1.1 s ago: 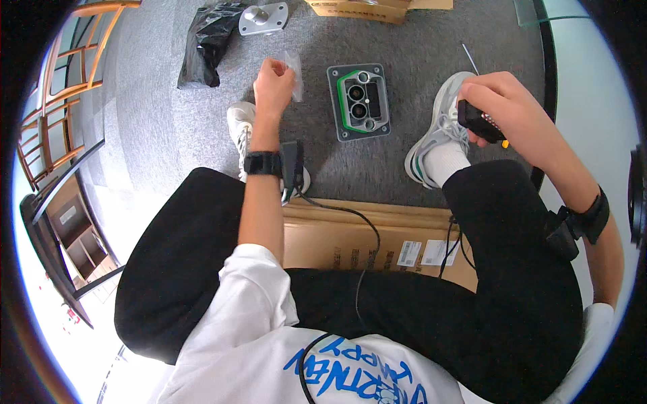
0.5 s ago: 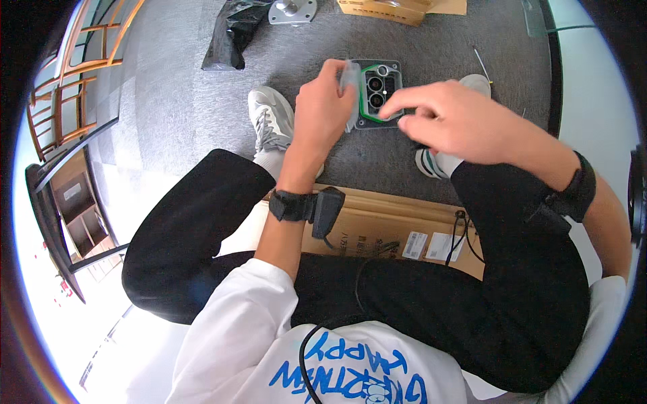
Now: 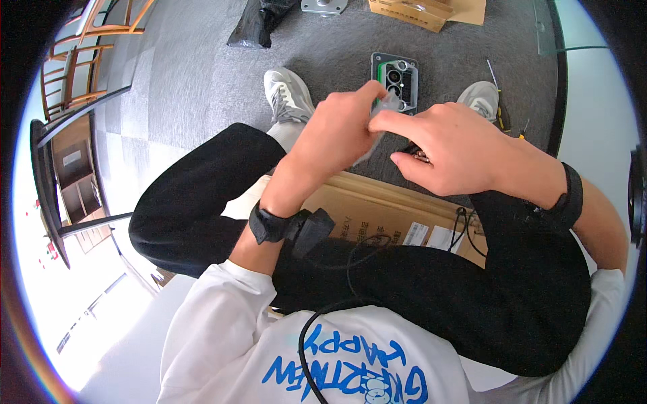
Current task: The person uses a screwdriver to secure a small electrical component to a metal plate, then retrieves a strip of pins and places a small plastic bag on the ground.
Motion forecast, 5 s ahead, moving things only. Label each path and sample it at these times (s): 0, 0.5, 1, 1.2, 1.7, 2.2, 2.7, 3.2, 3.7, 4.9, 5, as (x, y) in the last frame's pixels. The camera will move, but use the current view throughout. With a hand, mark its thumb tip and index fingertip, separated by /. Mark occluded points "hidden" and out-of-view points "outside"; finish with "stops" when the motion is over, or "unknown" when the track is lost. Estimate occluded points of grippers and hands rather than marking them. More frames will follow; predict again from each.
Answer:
small clear plastic zip bag: (382, 113) (368, 140) (371, 141) (382, 150) (381, 146) (361, 133) (361, 121) (356, 111) (350, 108) (335, 108) (337, 106)
black electrical component with metal pins: (420, 154) (414, 159) (403, 156) (403, 163) (404, 158) (406, 153) (403, 142) (399, 132) (404, 126) (438, 127) (436, 128)
left hand: (379, 120)/(380, 98) (349, 130)/(350, 109) (359, 138)/(360, 123) (368, 150)/(366, 134) (367, 152)/(365, 148) (338, 125)/(339, 113) (343, 121)/(346, 110) (333, 114)/(335, 105) (336, 106)/(338, 93) (320, 109)/(312, 107) (320, 108)/(313, 107)
right hand: (406, 157)/(383, 131) (402, 164)/(401, 149) (395, 159)/(389, 146) (402, 163)/(392, 150) (404, 163)/(398, 144) (404, 154)/(387, 142) (405, 148)/(384, 135) (396, 128)/(380, 117) (396, 125)/(372, 107) (425, 128)/(400, 108) (424, 129)/(399, 110)

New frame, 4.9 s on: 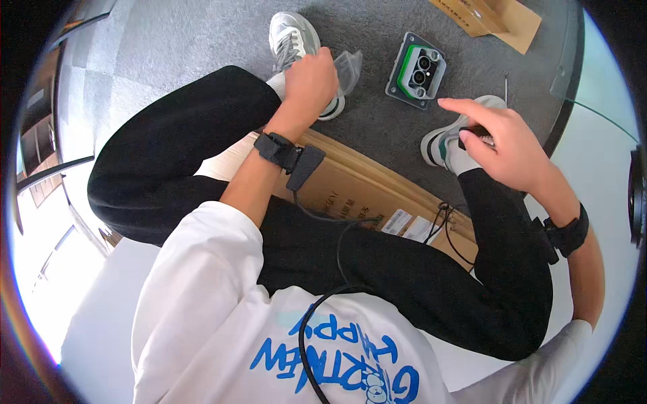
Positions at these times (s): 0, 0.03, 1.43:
small clear plastic zip bag: (347, 72) (349, 71) (340, 84)
black electrical component with metal pins: (479, 138) (479, 139) (409, 139)
left hand: (330, 69)/(321, 64) (330, 68)/(322, 65) (338, 104)/(332, 85)
right hand: (466, 134)/(446, 105) (465, 136)/(446, 106) (395, 96)/(388, 119)

